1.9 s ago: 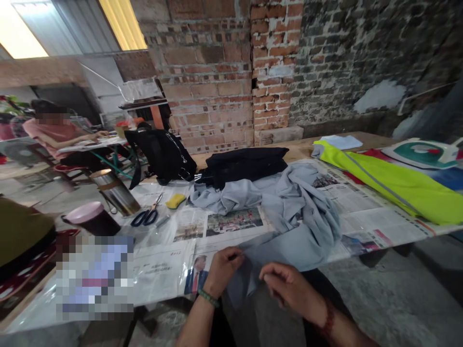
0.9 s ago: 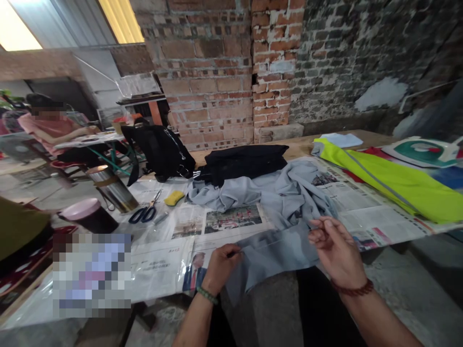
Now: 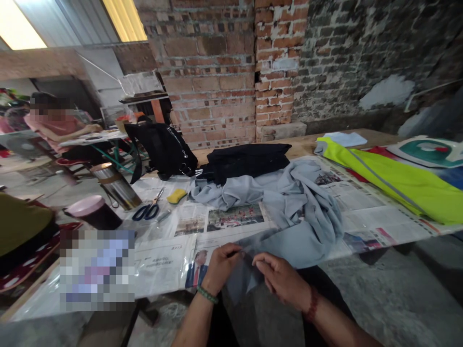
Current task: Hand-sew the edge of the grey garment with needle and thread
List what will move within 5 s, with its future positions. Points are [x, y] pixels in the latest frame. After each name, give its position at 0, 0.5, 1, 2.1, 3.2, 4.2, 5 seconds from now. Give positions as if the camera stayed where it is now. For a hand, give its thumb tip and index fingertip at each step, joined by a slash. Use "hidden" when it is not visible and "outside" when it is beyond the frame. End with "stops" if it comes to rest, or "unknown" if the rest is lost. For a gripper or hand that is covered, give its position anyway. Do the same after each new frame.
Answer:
sewing needle with thread: [252, 257] [252, 261] [252, 257] [247, 241] [247, 226] [252, 196] [262, 182]
left hand: [243, 254]/[245, 254] [244, 255]/[246, 255] [244, 255]/[246, 253] [245, 257]/[249, 256] [241, 244]/[234, 223] [244, 240]/[243, 242] [240, 246]/[237, 242]
right hand: [256, 263]/[252, 267] [257, 270]/[254, 270] [255, 261]/[255, 268] [250, 236]/[256, 245] [249, 224]/[249, 228] [252, 198]/[252, 197] [261, 185]/[263, 184]

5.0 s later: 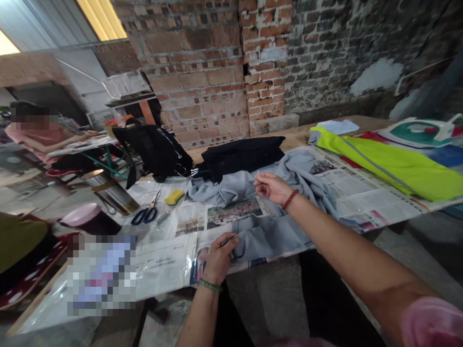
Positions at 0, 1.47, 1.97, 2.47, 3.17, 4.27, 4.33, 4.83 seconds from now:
sewing needle with thread: [256, 176] [239, 232] [236, 230] [237, 236] [236, 235] [234, 239] [233, 238] [239, 188]
right hand: [256, 179]/[257, 178] [245, 234]/[240, 239] [242, 236]/[233, 230] [240, 238]/[239, 239] [239, 239]/[236, 238] [239, 244]/[235, 247] [237, 241]/[234, 244] [239, 188]/[240, 189]

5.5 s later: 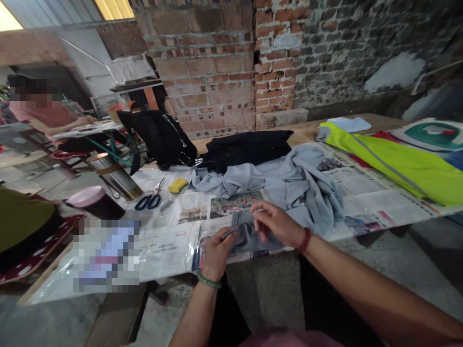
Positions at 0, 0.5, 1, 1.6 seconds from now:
sewing needle with thread: [255, 211] [242, 239] [241, 236] [239, 227]
right hand: [254, 213]/[251, 214] [246, 240]/[243, 247] [245, 238]/[243, 245] [242, 222]/[241, 228]

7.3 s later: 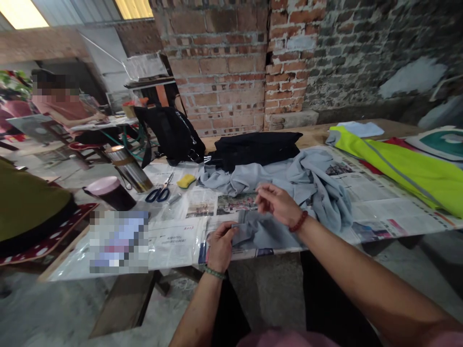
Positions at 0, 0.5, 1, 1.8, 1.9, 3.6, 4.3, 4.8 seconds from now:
sewing needle with thread: [258, 188] [242, 237] [242, 236] [241, 225] [240, 226] [247, 189] [260, 199] [267, 193]
left hand: [237, 229]/[237, 226] [234, 229]/[234, 227] [235, 230]/[236, 228] [238, 233]/[238, 229] [238, 232]/[238, 229] [238, 227]/[237, 223] [239, 222]/[240, 216] [234, 223]/[240, 209]
right hand: [259, 191]/[258, 192] [245, 240]/[244, 246] [244, 239]/[243, 244] [244, 222]/[242, 227] [242, 228]/[239, 229] [249, 189]/[248, 189] [258, 202]/[258, 204] [267, 197]/[264, 201]

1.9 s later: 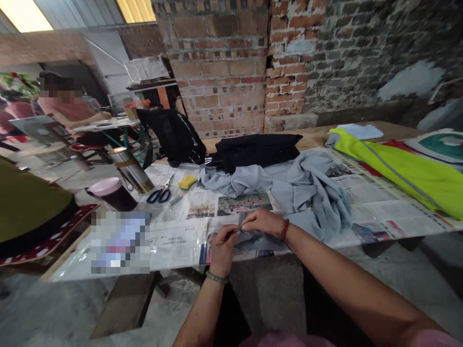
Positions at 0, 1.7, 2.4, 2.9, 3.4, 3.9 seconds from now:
sewing needle with thread: [240, 227] [248, 191] [260, 200] [268, 195] [265, 200] [265, 203]
left hand: [238, 233]/[239, 230] [239, 228]/[238, 225] [240, 224]/[240, 218] [235, 224]/[241, 211] [270, 241]/[265, 220] [273, 243]/[264, 222]
right hand: [242, 229]/[240, 230] [249, 191]/[249, 191] [258, 204]/[258, 205] [267, 199]/[265, 203] [264, 202]/[261, 206] [265, 204]/[263, 208]

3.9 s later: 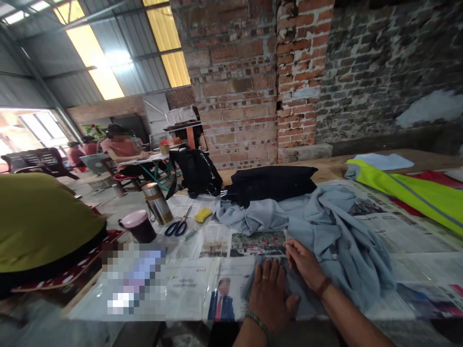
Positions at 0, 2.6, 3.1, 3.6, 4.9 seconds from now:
grey garment: [326, 243] hidden [319, 262] stops
left hand: [298, 298]/[286, 267] [232, 225]/[232, 220] [248, 312]/[247, 323] [210, 266]/[215, 255] [218, 289]/[224, 275]

